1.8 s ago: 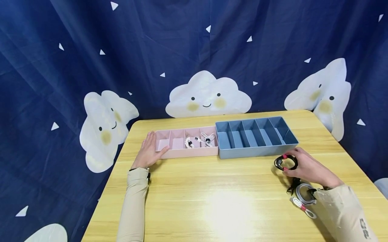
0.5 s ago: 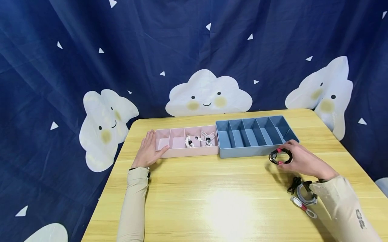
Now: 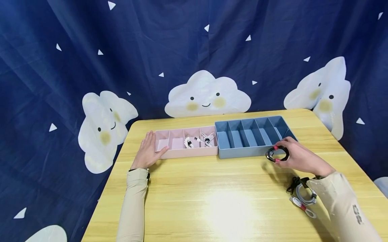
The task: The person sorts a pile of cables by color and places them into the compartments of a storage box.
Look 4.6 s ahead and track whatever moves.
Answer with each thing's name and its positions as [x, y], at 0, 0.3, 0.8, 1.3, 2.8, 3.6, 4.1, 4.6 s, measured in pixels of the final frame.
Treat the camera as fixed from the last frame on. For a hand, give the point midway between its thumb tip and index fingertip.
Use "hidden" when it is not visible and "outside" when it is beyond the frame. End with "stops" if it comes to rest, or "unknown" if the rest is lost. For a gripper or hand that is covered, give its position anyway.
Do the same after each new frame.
black coiled cable with red tie: [278, 154] [276, 153] [275, 151] [274, 149] [267, 144] [262, 140] [259, 138] [254, 135]
right hand: [274, 156] [273, 154] [272, 152] [271, 150] [264, 145] [259, 141] [256, 140] [251, 137]

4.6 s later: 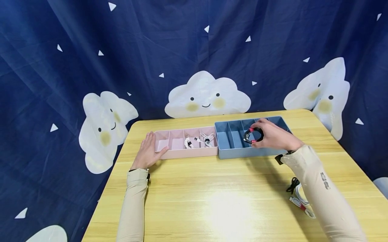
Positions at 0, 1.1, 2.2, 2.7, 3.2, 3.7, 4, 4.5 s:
black coiled cable with red tie: [254, 136] [242, 133] [234, 130] [232, 130] [230, 130] stops
right hand: [251, 137] [239, 134] [232, 132] [230, 132] [228, 132] stops

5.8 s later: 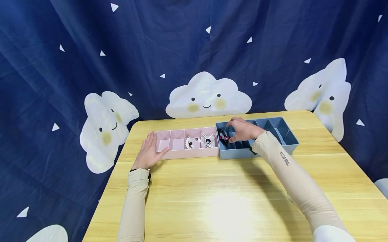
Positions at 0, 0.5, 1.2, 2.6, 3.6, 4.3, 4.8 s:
right hand: [227, 134] [234, 132] [249, 131] [273, 141] [288, 157] [294, 166] [296, 174]

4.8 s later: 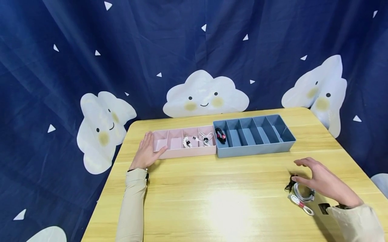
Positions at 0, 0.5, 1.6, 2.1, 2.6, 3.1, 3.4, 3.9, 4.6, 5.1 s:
white coiled cable with black tie: [303, 192] [303, 192] [305, 191] [305, 191] [305, 192] [306, 192] [307, 191] [308, 190] [307, 186] [306, 182]
right hand: [293, 171] [297, 180] [297, 192] [301, 192] [302, 192] [302, 191] [303, 192] [304, 190] [304, 185] [302, 183]

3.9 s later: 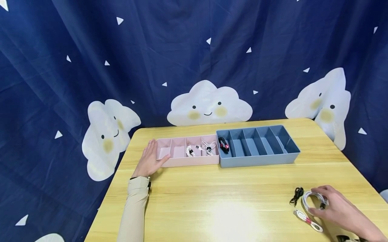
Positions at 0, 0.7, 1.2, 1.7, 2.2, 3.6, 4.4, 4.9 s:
white coiled cable with black tie: [313, 202] [312, 197] [311, 194] [307, 190] [304, 187] [295, 176] [289, 170] [284, 166]
right hand: [310, 202] [309, 197] [307, 194] [304, 190] [300, 187] [290, 175] [283, 170] [279, 166]

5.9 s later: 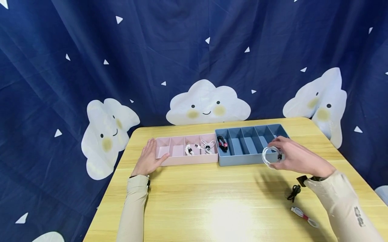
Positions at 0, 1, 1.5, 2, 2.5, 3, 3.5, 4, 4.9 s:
white coiled cable with black tie: [272, 157] [260, 151] [254, 148] [248, 145] [241, 143] [232, 140] [223, 139] [214, 138] [204, 139]
right hand: [267, 159] [255, 151] [250, 148] [243, 146] [236, 143] [228, 139] [218, 138] [209, 138] [200, 138]

